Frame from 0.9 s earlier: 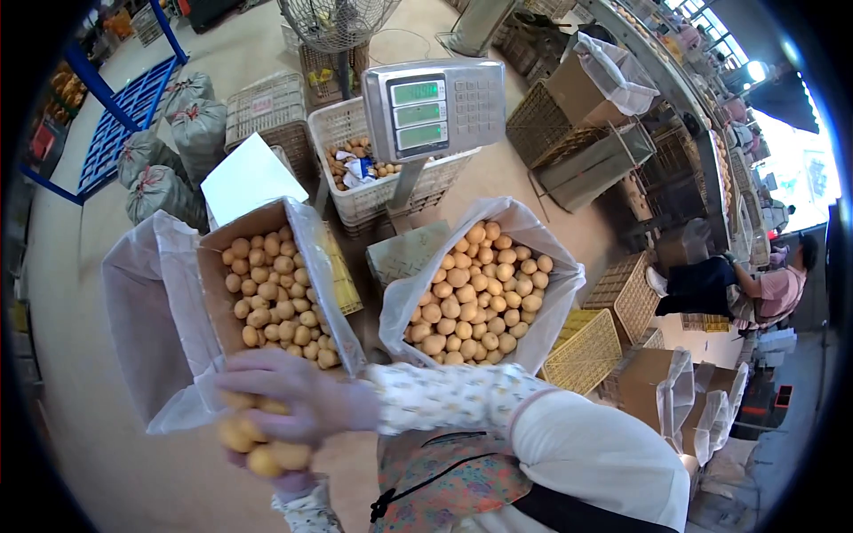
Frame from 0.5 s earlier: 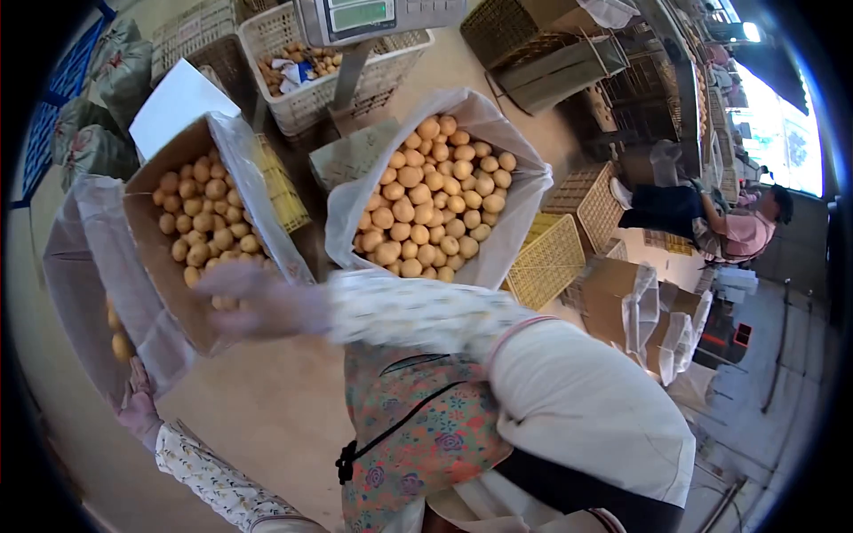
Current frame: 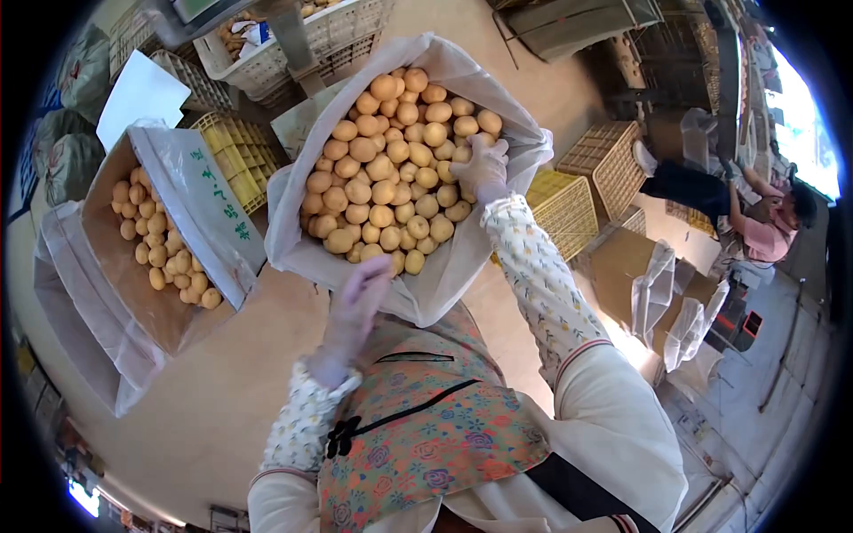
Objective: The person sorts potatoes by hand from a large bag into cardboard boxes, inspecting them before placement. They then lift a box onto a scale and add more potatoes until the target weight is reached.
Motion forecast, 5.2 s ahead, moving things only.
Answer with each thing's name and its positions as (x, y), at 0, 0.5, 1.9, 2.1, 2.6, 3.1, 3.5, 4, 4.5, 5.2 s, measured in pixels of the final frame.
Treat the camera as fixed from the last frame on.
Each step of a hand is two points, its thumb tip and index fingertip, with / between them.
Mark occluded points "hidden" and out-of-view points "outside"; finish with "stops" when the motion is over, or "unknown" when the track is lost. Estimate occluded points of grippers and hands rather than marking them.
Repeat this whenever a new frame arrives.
handful of yellow potatoes: hidden (415, 226) (368, 335) (329, 363) (204, 439) (171, 434) (257, 474) (214, 473) (98, 376) hidden
left hand: (374, 277)/(381, 258) (409, 217)/(413, 197) (320, 322)/(368, 291) (271, 353)/(324, 305) (173, 423)/(175, 385) (135, 432)/(132, 405) (200, 438)/(250, 417) (183, 483)/(180, 464) (85, 388)/(88, 370) (84, 268)/(83, 255)
right hand: (453, 169)/(467, 142) (428, 241)/(413, 205) (383, 371)/(371, 320) (351, 396)/(324, 348) (234, 470)/(179, 454) (222, 486)/(165, 490) (287, 503)/(245, 479) (403, 258)/(411, 263) (304, 330)/(309, 307) (238, 287)/(244, 270)

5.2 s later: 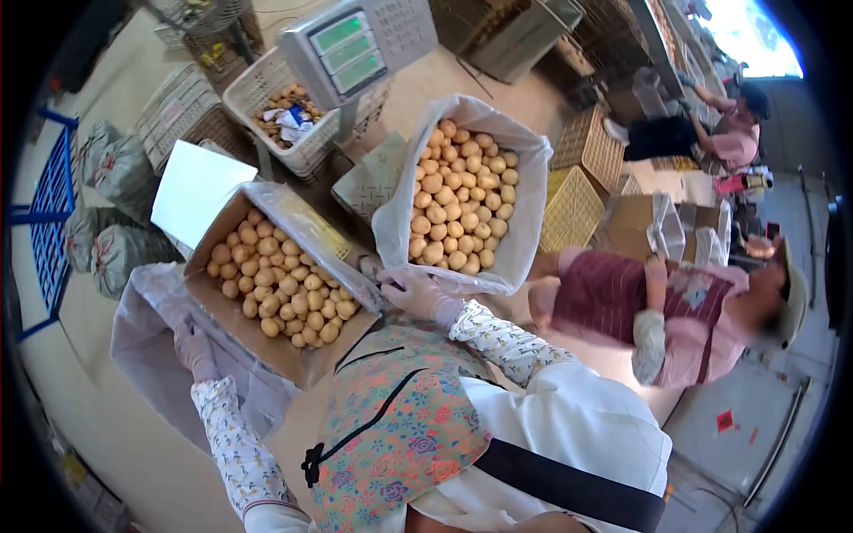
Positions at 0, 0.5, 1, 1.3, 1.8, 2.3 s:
right hand: (389, 283)/(387, 273) (412, 202)/(418, 191) (443, 241)/(437, 216) (436, 251)/(435, 239) (481, 239)/(482, 241) (445, 242)/(449, 249)

